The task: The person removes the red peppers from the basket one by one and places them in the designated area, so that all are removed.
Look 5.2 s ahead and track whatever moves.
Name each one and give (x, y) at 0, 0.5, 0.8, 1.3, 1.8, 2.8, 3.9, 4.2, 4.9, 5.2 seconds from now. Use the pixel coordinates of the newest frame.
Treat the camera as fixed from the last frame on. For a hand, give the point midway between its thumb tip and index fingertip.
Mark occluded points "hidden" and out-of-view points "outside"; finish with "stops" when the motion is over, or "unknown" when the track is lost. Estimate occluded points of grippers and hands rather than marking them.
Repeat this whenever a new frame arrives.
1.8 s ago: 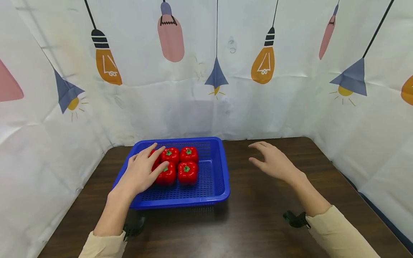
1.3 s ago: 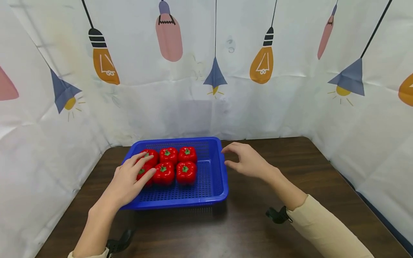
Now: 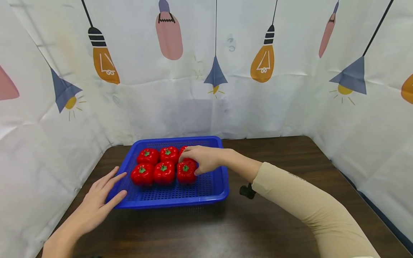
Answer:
red bell pepper: (187, 172) (185, 173) (185, 173) (185, 174) (184, 176) (188, 174) (212, 156) (219, 150) (237, 142) (240, 146)
right hand: (180, 170) (178, 174) (179, 175) (177, 176) (177, 178) (181, 177) (205, 158) (214, 151) (233, 143) (235, 148)

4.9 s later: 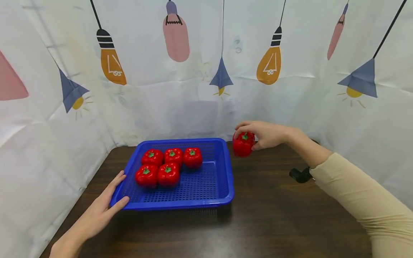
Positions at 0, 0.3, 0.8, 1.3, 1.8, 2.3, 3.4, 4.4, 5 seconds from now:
red bell pepper: (243, 144) (246, 149) (246, 155) (244, 159) stops
right hand: (239, 146) (241, 150) (241, 156) (238, 159) (238, 159) (236, 159) (203, 149) (183, 160) (185, 162)

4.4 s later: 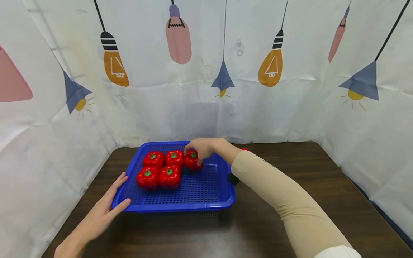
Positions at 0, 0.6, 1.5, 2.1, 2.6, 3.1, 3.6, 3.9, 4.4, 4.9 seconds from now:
red bell pepper: (193, 161) (194, 162) (197, 158) (211, 152) (225, 148) (243, 142) (261, 144) (267, 147) (268, 153) (265, 156)
right hand: (185, 161) (186, 163) (189, 159) (204, 153) (219, 148) (237, 141) (256, 143) (262, 146) (262, 153) (260, 156)

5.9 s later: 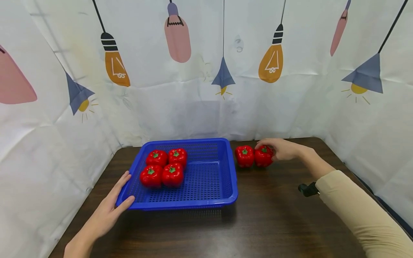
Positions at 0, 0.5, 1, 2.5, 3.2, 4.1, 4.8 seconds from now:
right hand: (260, 155) (259, 150) (247, 139) (178, 162) (165, 176) (165, 180) (170, 175)

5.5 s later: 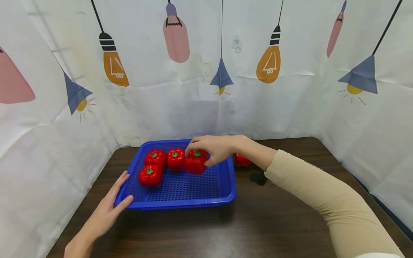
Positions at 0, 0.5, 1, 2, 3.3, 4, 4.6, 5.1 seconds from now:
red bell pepper: (196, 161) (211, 152) (230, 144) (273, 134) (279, 149) (277, 153) stops
right hand: (189, 163) (205, 152) (224, 144) (269, 133) (273, 149) (269, 152) (267, 148) (248, 139)

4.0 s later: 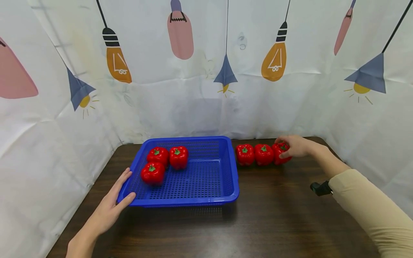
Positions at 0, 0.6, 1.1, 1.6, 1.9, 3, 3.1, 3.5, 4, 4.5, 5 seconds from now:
right hand: (273, 151) (272, 147) (252, 138) (215, 139) (199, 142) (171, 160) (170, 162) (167, 162) (170, 161) (171, 163) (176, 162)

